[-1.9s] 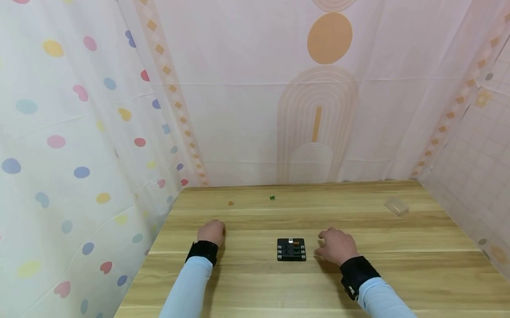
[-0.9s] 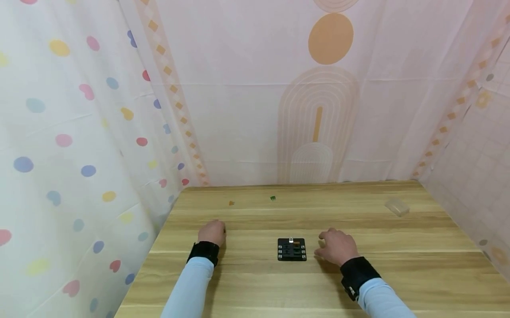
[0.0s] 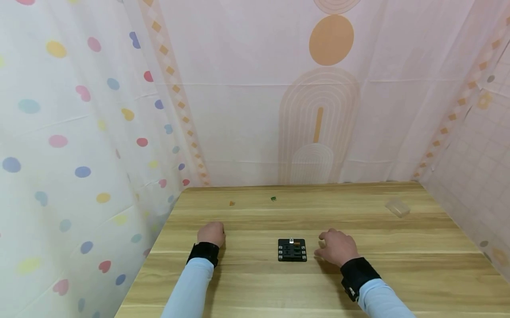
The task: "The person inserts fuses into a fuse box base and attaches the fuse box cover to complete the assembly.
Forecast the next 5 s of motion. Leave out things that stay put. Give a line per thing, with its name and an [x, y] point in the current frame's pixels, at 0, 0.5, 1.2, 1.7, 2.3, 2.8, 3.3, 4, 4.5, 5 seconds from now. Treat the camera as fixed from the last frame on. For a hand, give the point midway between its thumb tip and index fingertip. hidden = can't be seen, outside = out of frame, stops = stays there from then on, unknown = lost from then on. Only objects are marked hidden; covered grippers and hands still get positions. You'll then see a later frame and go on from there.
small orange blade fuse: hidden hidden hidden hidden hidden hidden hidden [251, 226] [260, 226] [265, 226]
left hand: [211, 234] [213, 233] [211, 234] [213, 234] [216, 233] [221, 229] [229, 228] [241, 226] [247, 225] [253, 227]

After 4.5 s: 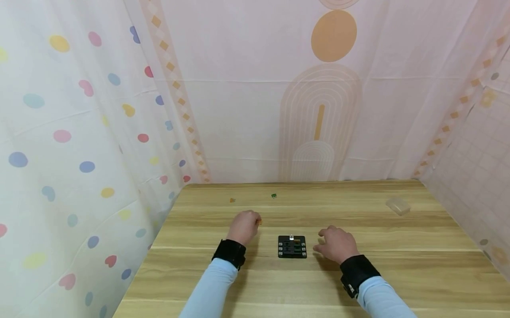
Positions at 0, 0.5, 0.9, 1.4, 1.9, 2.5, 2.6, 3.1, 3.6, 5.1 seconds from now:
small orange blade fuse: [260, 223] [265, 223] [273, 226] [285, 231] [289, 233] [292, 233] [293, 233] [295, 233] [294, 234] hidden
left hand: [247, 222] [254, 224] [261, 226] [273, 231] [278, 232] [280, 233] [280, 233] [280, 234] [282, 234] [270, 249]
right hand: [305, 241] [302, 240] [299, 238] [291, 234] [283, 233] [284, 236] [284, 236] [282, 233] [281, 235] [278, 230]

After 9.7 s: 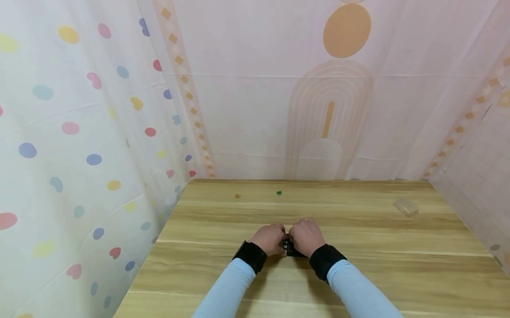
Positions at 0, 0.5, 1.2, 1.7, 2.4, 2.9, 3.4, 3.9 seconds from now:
left hand: [274, 249] [274, 248] [273, 249] [274, 249] [271, 249] [270, 242] [262, 236] [252, 225]
right hand: [281, 239] [281, 238] [280, 238] [281, 239] [279, 237] [290, 235] [303, 236] [307, 241]

